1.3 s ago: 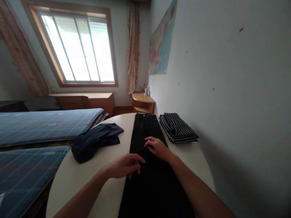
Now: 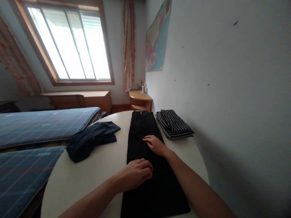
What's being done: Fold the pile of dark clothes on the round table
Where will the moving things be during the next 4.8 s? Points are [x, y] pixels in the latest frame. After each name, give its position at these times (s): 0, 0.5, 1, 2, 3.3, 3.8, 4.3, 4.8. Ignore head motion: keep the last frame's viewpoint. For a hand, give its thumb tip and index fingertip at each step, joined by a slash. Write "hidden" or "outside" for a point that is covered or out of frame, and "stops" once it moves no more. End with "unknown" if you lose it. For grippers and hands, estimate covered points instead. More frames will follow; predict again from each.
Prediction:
left hand: [150, 177]/[152, 179] [154, 202]/[158, 193] [162, 209]/[161, 204] [148, 188]/[154, 191] [144, 190]/[155, 172] [147, 195]/[158, 168] [144, 170]/[150, 157] [140, 152]/[143, 145]
right hand: [147, 142]/[142, 140] [149, 144]/[143, 141] [148, 144]/[143, 142] [146, 144]/[142, 140] [142, 139]/[143, 137] [141, 137]/[141, 133] [141, 138]/[142, 136] [136, 123]/[137, 120]

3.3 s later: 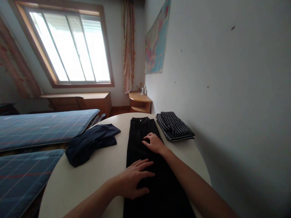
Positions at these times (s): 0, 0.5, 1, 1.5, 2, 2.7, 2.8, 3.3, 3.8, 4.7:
black collared shirt: [148, 160] [148, 161] [150, 163] [149, 157] [148, 153] [148, 153] [148, 153] [148, 153] [147, 153] [147, 150]
left hand: [146, 195]/[157, 176] [148, 201]/[159, 172] [145, 174]/[151, 161] [141, 156]/[144, 148] [138, 156]/[144, 147] [139, 159]/[145, 145] stops
right hand: [143, 142]/[144, 140] [142, 139]/[142, 135] [142, 141]/[142, 139] [137, 125]/[138, 122] [130, 122]/[133, 121] [136, 119]/[136, 119] [138, 120]/[139, 121] [139, 120]/[139, 121] [137, 122]/[136, 121] [132, 119]/[133, 119]

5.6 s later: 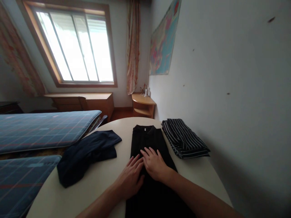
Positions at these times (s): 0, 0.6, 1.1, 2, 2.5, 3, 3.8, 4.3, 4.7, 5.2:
black collared shirt: [152, 170] [149, 164] [148, 169] [147, 185] [146, 180] [147, 180] [146, 178] [145, 167] [145, 159] [145, 159]
left hand: [141, 177]/[148, 162] [143, 178]/[145, 161] [144, 182]/[146, 164] [144, 211]/[147, 182] outside/[148, 201] outside [143, 217]/[148, 210] [141, 217]/[143, 175] [127, 179]/[131, 162] [131, 181]/[129, 159]
right hand: [144, 159]/[140, 151] [139, 139]/[138, 135] [147, 156]/[147, 149] [147, 202]/[145, 171] [149, 197]/[145, 169] [153, 205]/[149, 181] outside/[152, 211] [154, 191]/[152, 189] [155, 173]/[152, 167] [155, 196]/[155, 162]

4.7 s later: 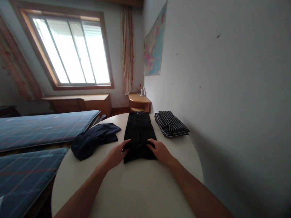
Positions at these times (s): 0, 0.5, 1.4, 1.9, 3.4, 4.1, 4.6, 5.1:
black collared shirt: [140, 137] [140, 137] [140, 137] [141, 140] [141, 152] [141, 155] [142, 158] [142, 158]
left hand: [127, 150]/[130, 140] [130, 152]/[128, 139] [125, 142]/[127, 140] [127, 151]/[129, 144] [127, 144]/[129, 141] [128, 152]/[130, 146] [126, 153]/[131, 150] [131, 149]/[133, 146]
right hand: [147, 144]/[146, 142] [148, 158]/[148, 139] [152, 141]/[150, 140] [149, 148]/[151, 145] [150, 145]/[151, 143] [150, 150]/[148, 148] [148, 151]/[145, 147] [147, 147]/[145, 146]

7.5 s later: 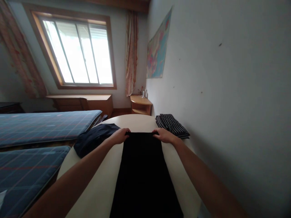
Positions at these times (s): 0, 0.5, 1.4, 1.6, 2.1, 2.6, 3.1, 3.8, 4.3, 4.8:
black collared shirt: [144, 173] [143, 170] [142, 169] [137, 165] [137, 160] [137, 161] [137, 161] [137, 161] [139, 161] [142, 157]
left hand: [128, 136]/[131, 133] [128, 138]/[129, 134] [145, 159]/[141, 145] [139, 156]/[143, 145] [145, 161]/[142, 146] [146, 170]/[145, 151] [148, 177]/[148, 154] [141, 152]/[138, 143] [142, 167]/[142, 149] [124, 148]/[126, 144]
right hand: [154, 136]/[151, 134] [153, 137]/[150, 135] [141, 145]/[141, 140] [145, 144]/[147, 140] [142, 145]/[142, 139] [156, 140]/[159, 140] [156, 142]/[161, 143] [155, 142]/[153, 138] [157, 139]/[155, 135] [153, 131]/[151, 127]

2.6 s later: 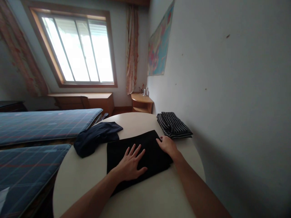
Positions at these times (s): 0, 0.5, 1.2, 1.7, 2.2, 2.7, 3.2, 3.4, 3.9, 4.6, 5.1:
black collared shirt: [137, 160] [137, 160] [138, 160] [139, 160] [142, 156] [132, 161] [129, 163] [129, 163] [142, 158] [149, 156] [152, 152]
left hand: [147, 170]/[146, 150] [149, 177]/[149, 153] [142, 151]/[139, 142] [143, 166]/[143, 148] [124, 147]/[126, 143] [114, 143]/[114, 140] [110, 141]/[112, 139] [113, 139]/[113, 140] [129, 144]/[127, 136] [140, 157]/[135, 145] [142, 153]/[137, 142]
right hand: [157, 139]/[160, 139] [157, 140]/[162, 142] [156, 140]/[154, 137] [158, 138]/[156, 134] [154, 129]/[152, 126] [123, 140]/[124, 138] [108, 162]/[110, 151] [114, 156]/[117, 143] [132, 159]/[132, 146] [153, 143]/[157, 146] [155, 139]/[151, 135]

